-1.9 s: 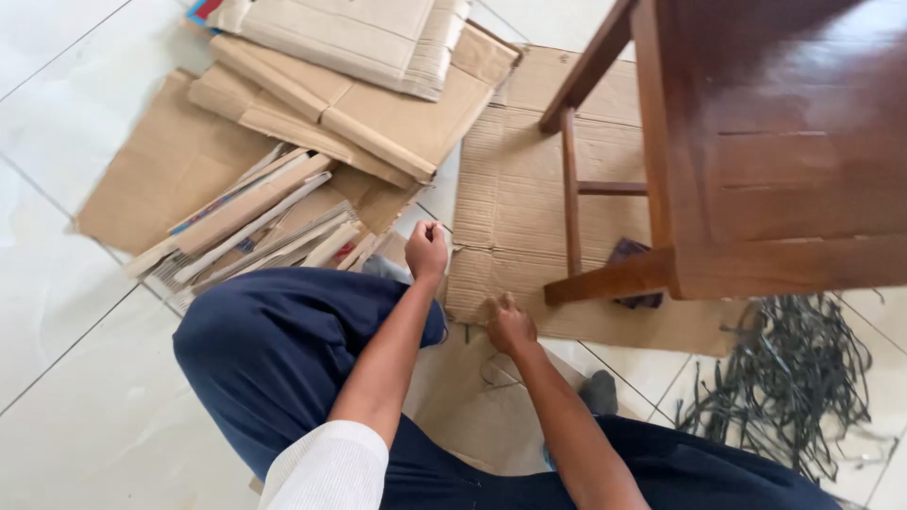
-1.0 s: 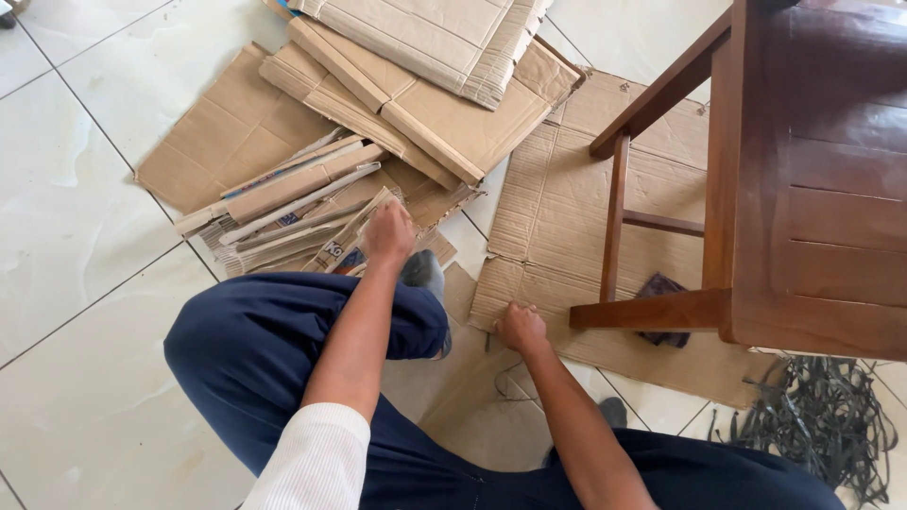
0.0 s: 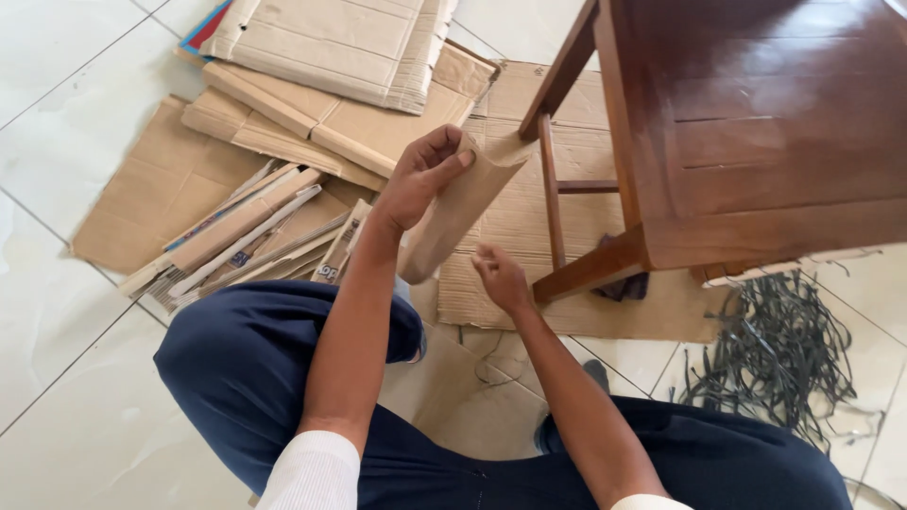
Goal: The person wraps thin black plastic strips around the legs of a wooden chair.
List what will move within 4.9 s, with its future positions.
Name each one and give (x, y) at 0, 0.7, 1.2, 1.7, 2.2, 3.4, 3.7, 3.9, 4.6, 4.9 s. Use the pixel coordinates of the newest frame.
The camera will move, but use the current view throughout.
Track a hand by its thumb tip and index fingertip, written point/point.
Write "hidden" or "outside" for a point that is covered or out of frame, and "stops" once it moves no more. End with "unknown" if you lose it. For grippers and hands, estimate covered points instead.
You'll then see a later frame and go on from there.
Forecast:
folded brown cardboard strip: (459, 205) (596, 268) (625, 253) (613, 256) (609, 266) (614, 272) stops
tangled pile of short black plastic strips: (772, 351) (772, 351) (772, 351) (772, 351) (772, 351) (772, 351) (772, 351) (784, 315) (749, 360) (755, 364)
left hand: (469, 155)/(469, 152) (601, 207)/(600, 224) (654, 260)/(632, 209) (656, 257)/(637, 226) (620, 285)/(595, 229) (586, 367)/(594, 329) (599, 373)/(603, 327) (600, 374)/(605, 326) (605, 369)/(606, 320) (606, 369)/(603, 320)
right hand: (475, 258)/(481, 244) (593, 288)/(585, 283) (633, 270)/(624, 271) (636, 268)/(629, 263) (647, 273)/(634, 268) (741, 338)/(759, 346) (769, 311)/(821, 322) (778, 292)/(832, 294) (738, 357)/(755, 352) (745, 362)/(753, 360)

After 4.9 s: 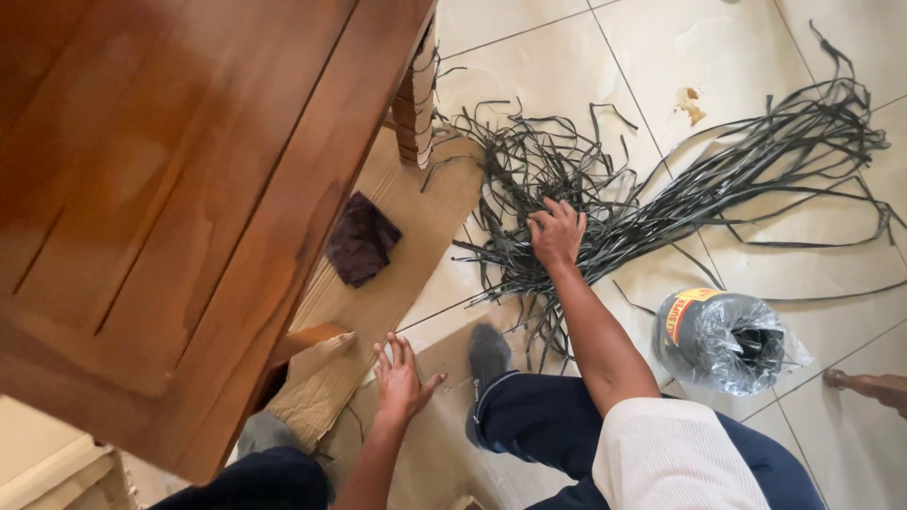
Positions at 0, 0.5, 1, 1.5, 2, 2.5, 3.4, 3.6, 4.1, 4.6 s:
tangled pile of short black plastic strips: (546, 187) (557, 202) stops
thin black plastic strip: hidden hidden (535, 232) (560, 234) (443, 325) (423, 318) (415, 311) (417, 321) (404, 317) (385, 332)
left hand: (444, 376)/(399, 336) (443, 374)/(406, 332) (443, 376)/(408, 334) (435, 371)/(414, 342) (429, 325)/(428, 313) (391, 313)/(396, 312) (390, 302)/(396, 304) (407, 311)/(407, 311) (390, 314)/(393, 314) (367, 378)/(363, 377)
right hand: (528, 223)/(532, 213) (520, 231)/(531, 221) (520, 224)/(525, 224) (585, 191)/(575, 193) (447, 318)/(446, 317) (460, 322)/(459, 327) (493, 278)/(505, 280) (452, 283)/(449, 276) (418, 322)/(422, 321) (398, 286)/(408, 298)

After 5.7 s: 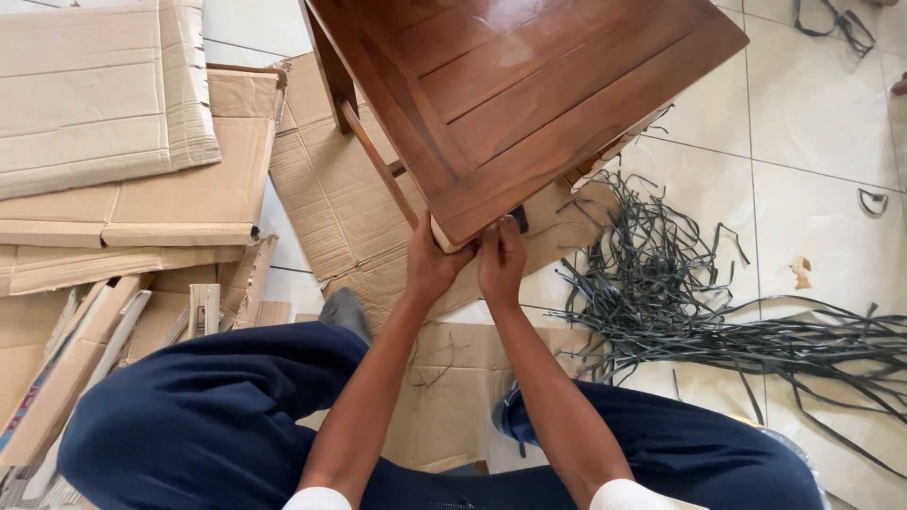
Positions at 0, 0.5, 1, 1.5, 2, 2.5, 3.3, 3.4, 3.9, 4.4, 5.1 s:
folded brown cardboard strip: (445, 238) (441, 239) (437, 259) (440, 242) (443, 239) (428, 241) stops
thin black plastic strip: (493, 229) (452, 228) (411, 226) (412, 246) (435, 252) (444, 250) (449, 253) stops
left hand: (479, 240)/(448, 205) (473, 258)/(454, 204) (428, 224)/(436, 214) (421, 233)/(426, 235) (444, 245)/(445, 253) (451, 249)/(452, 252) (448, 265)/(442, 262) (454, 269)/(447, 269) (440, 290)/(431, 285) (438, 267)/(442, 255) (438, 265)/(435, 270)
right hand: (490, 225)/(482, 232) (432, 255)/(449, 221) (434, 246)/(446, 217) (440, 246)/(454, 215) (474, 242)/(486, 217) (480, 245)/(484, 242) (466, 247)/(464, 252) (462, 248)/(461, 249) (459, 253)/(455, 254) (455, 254)/(449, 258) (458, 265)/(456, 257)

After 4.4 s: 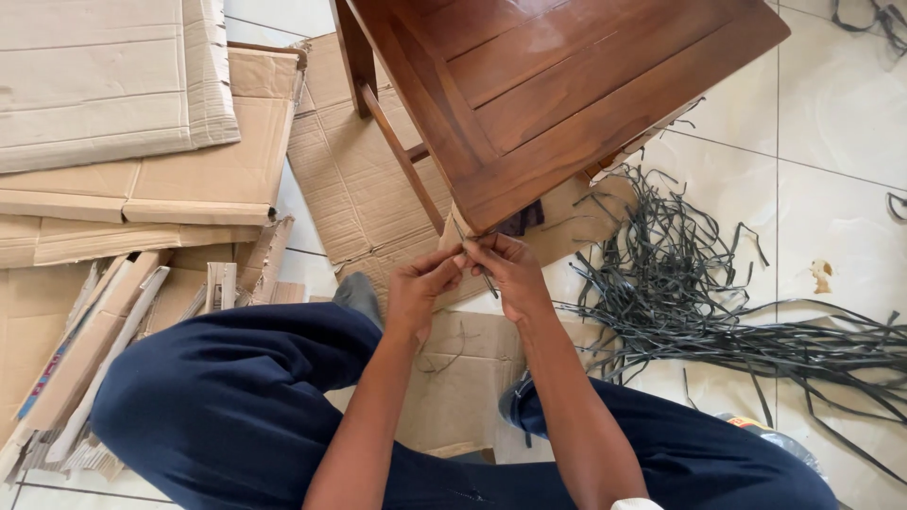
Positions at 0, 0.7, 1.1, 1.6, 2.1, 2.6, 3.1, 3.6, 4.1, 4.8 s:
left hand: (455, 257)/(459, 245) (457, 255)/(453, 260) (453, 250)/(453, 271) (423, 238)/(453, 251) (453, 245)/(459, 238) (458, 258)/(460, 244) (460, 261)/(458, 252) (449, 241)/(445, 251) (442, 227)/(439, 237) (469, 256)/(460, 260)
right hand: (472, 245)/(466, 249) (476, 256)/(475, 248) (473, 261)/(469, 251) (471, 258)/(474, 251) (471, 249)/(479, 248) (471, 250)/(473, 244) (476, 265)/(480, 252) (491, 247)/(493, 245) (498, 244)/(497, 241) (474, 253)/(472, 241)

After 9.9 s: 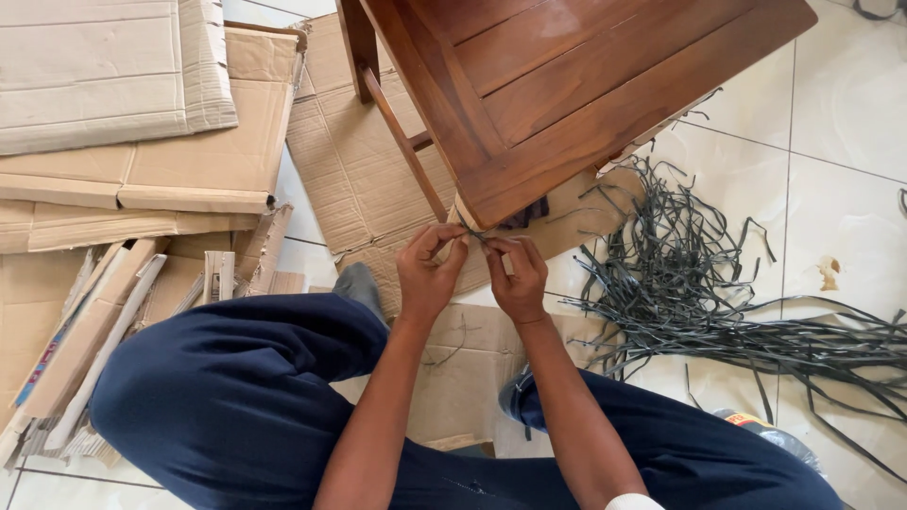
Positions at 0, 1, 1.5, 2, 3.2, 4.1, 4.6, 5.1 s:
thin black plastic strip: hidden hidden (604, 255) (590, 259) (512, 285) (487, 239) (428, 204) (409, 243)
left hand: (463, 238)/(461, 233) (478, 304)/(475, 299) (476, 311)/(474, 308) (483, 302)/(480, 302) (471, 279)/(464, 275) (472, 248)/(446, 204) (439, 202)/(453, 202) (438, 235)/(442, 228)
right hand: (488, 246)/(491, 242) (546, 270)/(548, 268) (599, 260)/(617, 248) (580, 255)/(581, 247) (514, 242)/(508, 241) (458, 251)/(476, 208) (447, 248)/(460, 214) (453, 243)/(473, 208)

